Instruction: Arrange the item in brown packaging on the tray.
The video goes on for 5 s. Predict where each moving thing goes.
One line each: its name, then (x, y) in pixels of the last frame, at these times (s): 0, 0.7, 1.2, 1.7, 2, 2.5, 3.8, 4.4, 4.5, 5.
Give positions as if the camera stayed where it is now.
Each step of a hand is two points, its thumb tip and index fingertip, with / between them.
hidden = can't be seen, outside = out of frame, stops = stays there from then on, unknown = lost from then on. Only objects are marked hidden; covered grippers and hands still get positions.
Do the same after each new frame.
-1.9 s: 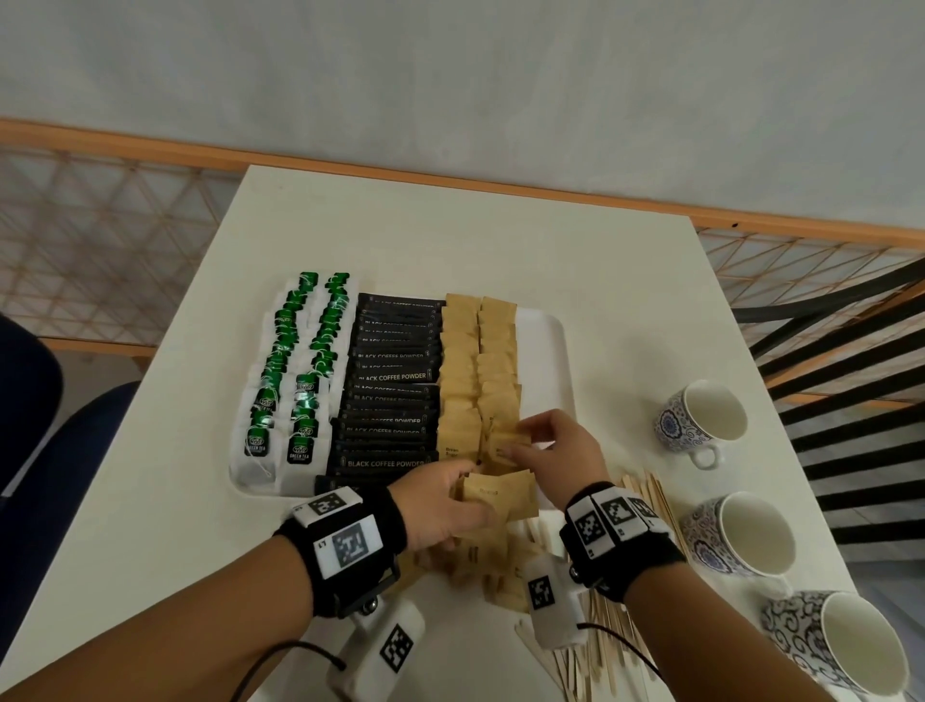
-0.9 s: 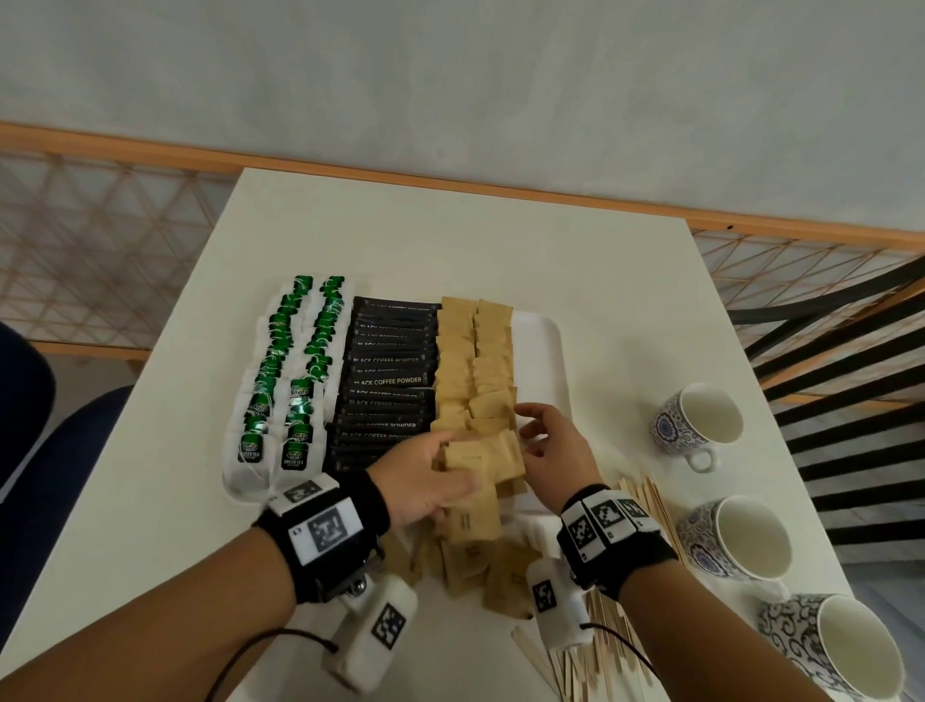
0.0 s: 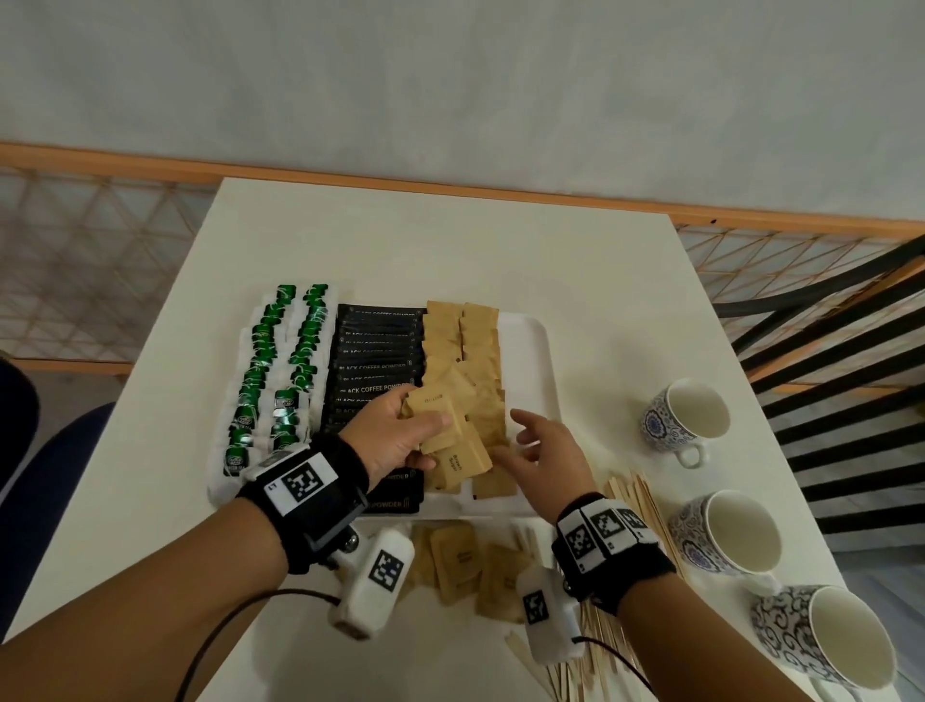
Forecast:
bunch of brown sugar packets: (449, 426) (419, 434) (359, 394) (371, 423) (389, 441) (379, 438) (393, 444) (390, 451) (387, 447) (372, 437)
brown sugar packet: hidden (469, 446) (439, 462) (434, 473) (434, 472) (434, 469) (434, 496) (434, 496) (434, 496) hidden
brown sugar packet: hidden hidden hidden hidden hidden hidden hidden (422, 452) (419, 458) (435, 492)
left hand: (449, 413)/(445, 398) (432, 440)/(432, 426) (368, 402)/(370, 392) (376, 435)/(375, 428) (392, 453)/(393, 446) (383, 448)/(388, 444) (398, 455)/(402, 451) (409, 449)/(423, 459) (409, 442)/(426, 455) (399, 443)/(413, 440)
right hand: (491, 440)/(508, 405) (456, 450)/(463, 447) (464, 447)/(459, 463) (453, 465)/(465, 465) (459, 460)/(470, 447) (436, 479)/(443, 431) (449, 486)/(436, 484) (454, 447)/(455, 444) (441, 474)/(440, 470) (463, 468)/(447, 460)

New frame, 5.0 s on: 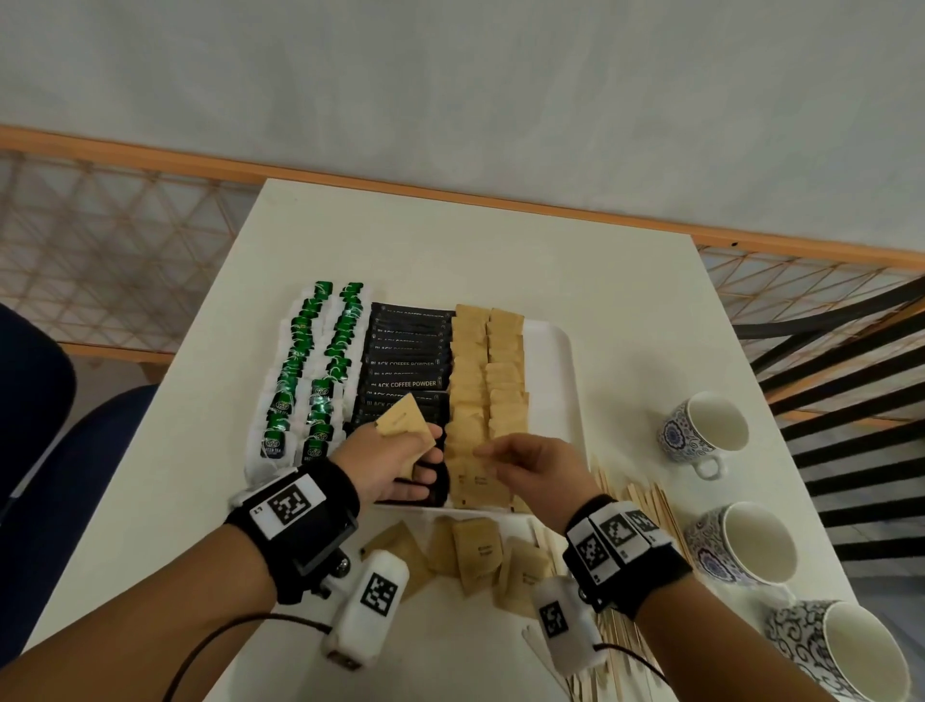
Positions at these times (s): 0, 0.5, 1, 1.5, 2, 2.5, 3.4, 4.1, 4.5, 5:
bunch of brown sugar packets: (405, 428) (408, 436) (419, 448) (461, 453) (482, 466) (510, 520) hidden (493, 501) (493, 504) (474, 457)
brown sugar packet: (471, 479) (466, 468) (480, 458) stops
brown sugar packet: hidden hidden (453, 445) (514, 458) (526, 497) (542, 483) (515, 449) (522, 457) stops
left hand: (430, 436)/(442, 434) (415, 439)/(427, 434) (460, 474)/(444, 448) (483, 467)/(486, 451) (508, 478)/(523, 468) (509, 520)/(535, 516) (496, 519)/(520, 514) (500, 507)/(524, 508) (498, 517)/(524, 516) (481, 484)/(485, 452)
right hand: (489, 464)/(475, 454) (474, 458)/(462, 442) (472, 446)/(469, 435) (529, 461)/(524, 458) (524, 477)/(512, 452) (547, 468)/(539, 452) (519, 441)/(508, 424) (521, 461)/(526, 435) (520, 457)/(520, 440) (512, 480)/(518, 426)

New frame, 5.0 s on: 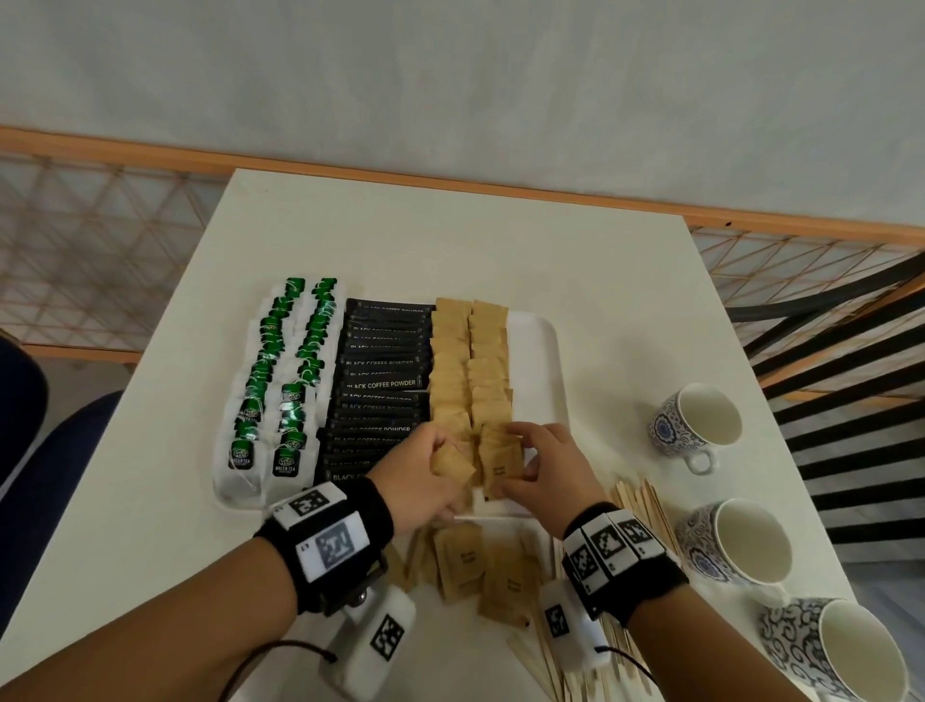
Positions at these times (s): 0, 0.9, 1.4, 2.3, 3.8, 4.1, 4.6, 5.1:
bunch of brown sugar packets: (454, 462) (484, 458) (508, 456) (495, 487) hidden hidden hidden hidden
left hand: (461, 489)/(466, 456) (465, 454)/(468, 438) (501, 494)/(500, 502) (481, 473)/(488, 438) (499, 429)/(502, 416) (480, 425)/(479, 436) (484, 448)/(477, 427) (480, 452)/(478, 419)
right hand: (496, 482)/(503, 425) (499, 471)/(512, 462) (505, 453)/(501, 451) (506, 471)/(520, 415) (481, 479)/(504, 413) (497, 469)/(511, 429) (495, 473)/(521, 431) (495, 473)/(508, 420)

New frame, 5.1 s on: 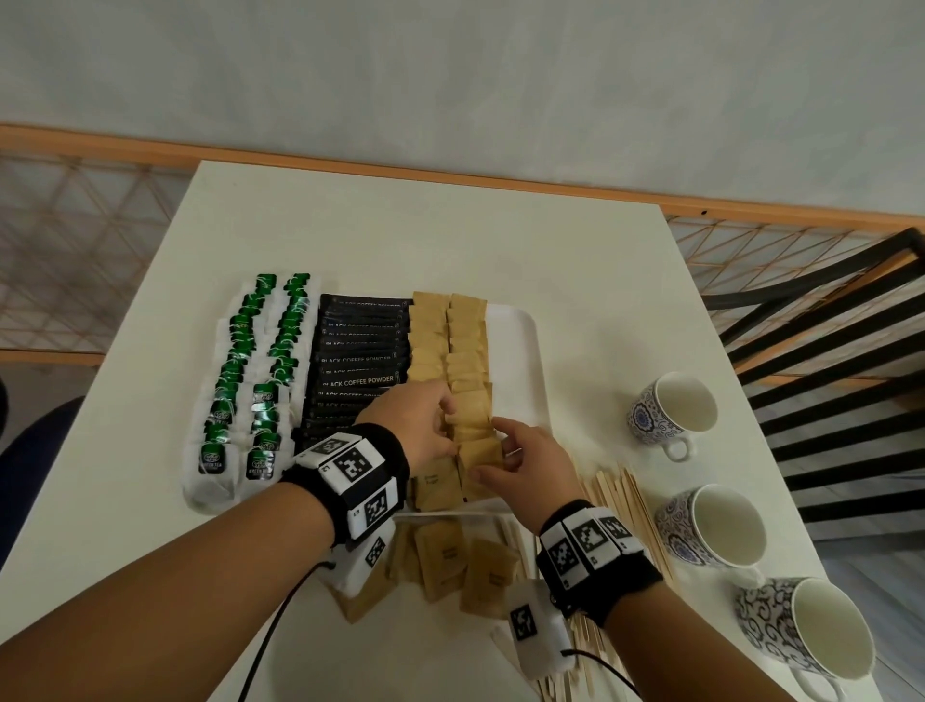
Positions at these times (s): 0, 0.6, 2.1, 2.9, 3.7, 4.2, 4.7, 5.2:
brown sugar packet: (490, 579) (490, 579) (500, 521) (438, 472) (425, 485) (427, 495) stops
brown sugar packet: (442, 551) (442, 551) (450, 543) (346, 463) (377, 454) (454, 453) (480, 445) (486, 481)
left hand: (460, 447)/(457, 414) (432, 468)/(440, 440) (454, 559)/(441, 561) (332, 453)/(340, 421) (358, 443)/(363, 422) (436, 453)/(431, 441) (473, 459)/(487, 436) (439, 448)/(444, 443)
right hand: (475, 467)/(488, 414) (472, 464)/(485, 407) (506, 522)/(508, 489) (451, 476)/(444, 475) (438, 450)/(433, 422) (459, 451)/(462, 431) (473, 439)/(486, 402) (498, 465)/(489, 457)

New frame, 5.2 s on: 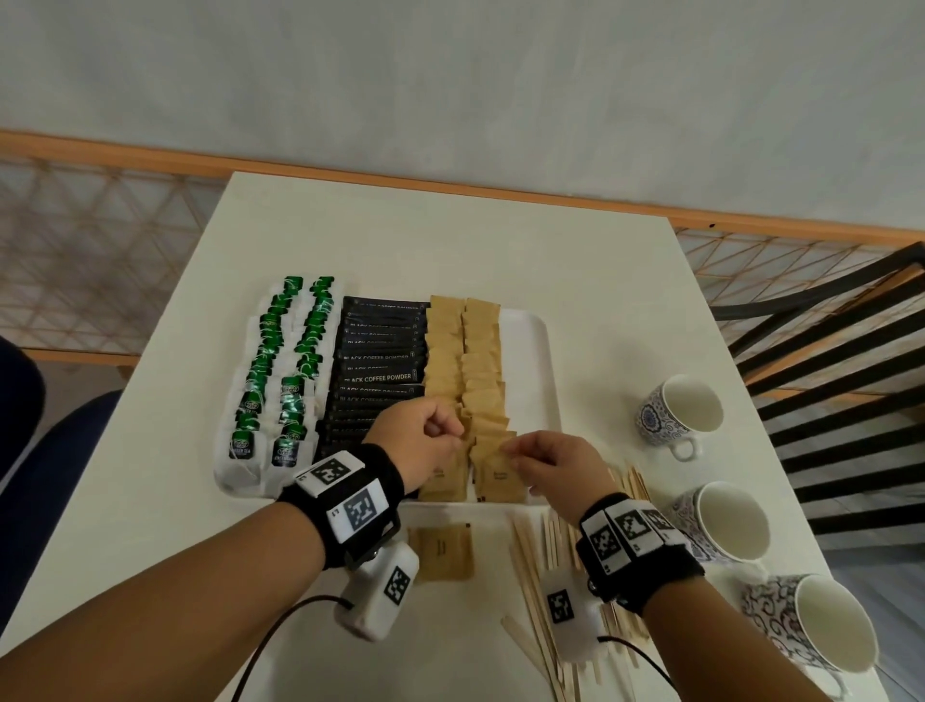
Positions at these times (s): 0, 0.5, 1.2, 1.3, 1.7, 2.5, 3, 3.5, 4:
brown sugar packet: (380, 566) (380, 566) (380, 566) (380, 566) (380, 566) (383, 574) (369, 586) (376, 594) (376, 594)
brown sugar packet: (441, 551) (441, 551) (441, 551) (441, 551) (441, 551) (437, 577) (458, 531) (458, 550) (456, 554)
left hand: (455, 440)/(459, 435) (456, 430)/(468, 430) (470, 429)/(492, 395) (471, 431)/(490, 407) (459, 426)/(473, 410) (407, 596)/(390, 533) (389, 624)/(380, 541) (426, 486)/(420, 470) (450, 458)/(433, 449)
right hand: (510, 459)/(501, 451) (498, 466)/(510, 423) (493, 478)/(510, 423) (491, 478)/(504, 426) (495, 471)/(515, 419) (438, 588)/(452, 571) (453, 513)/(455, 514) (463, 531)/(460, 533) (479, 490)/(471, 486)

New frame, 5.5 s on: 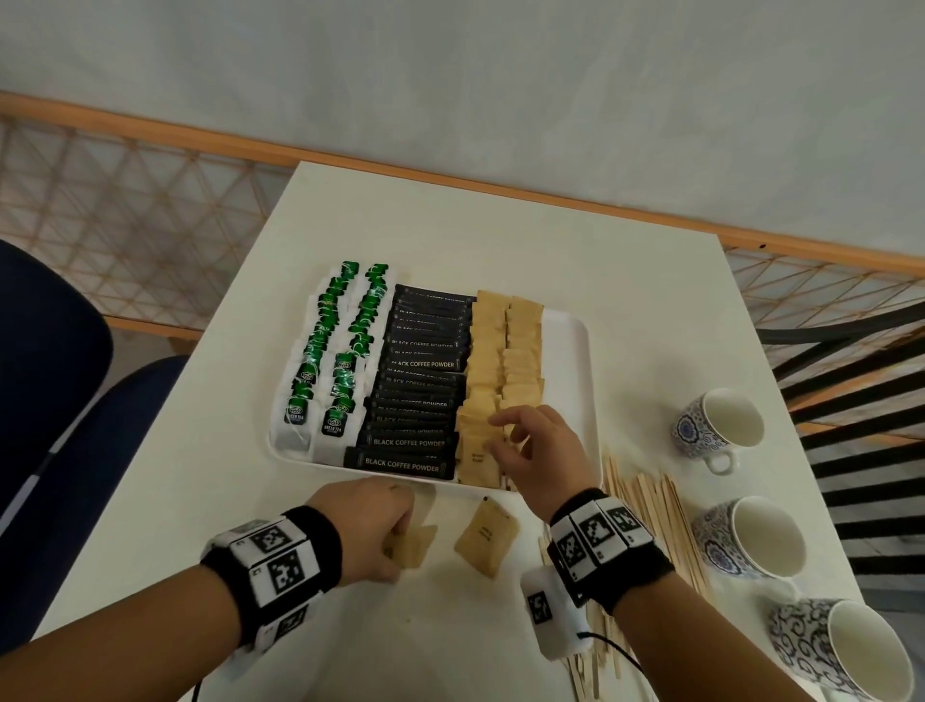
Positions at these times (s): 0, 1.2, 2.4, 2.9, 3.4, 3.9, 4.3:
brown sugar packet: (412, 546) (487, 464) (481, 456) stops
brown sugar packet: (487, 537) (487, 537) (487, 537) (480, 541) (518, 447) (535, 464) (533, 468)
left hand: (404, 566)/(402, 531) (476, 458)/(492, 452) (449, 423)/(458, 411) (460, 469)/(470, 463) (511, 419)/(521, 458) (529, 461)/(530, 421) (474, 422)/(488, 410)
right hand: (490, 439)/(490, 425) (498, 462)/(497, 444) (498, 437)/(495, 430) (477, 544)/(491, 521) (533, 453)/(533, 439) (551, 463)/(542, 443) (545, 459)/(534, 454)

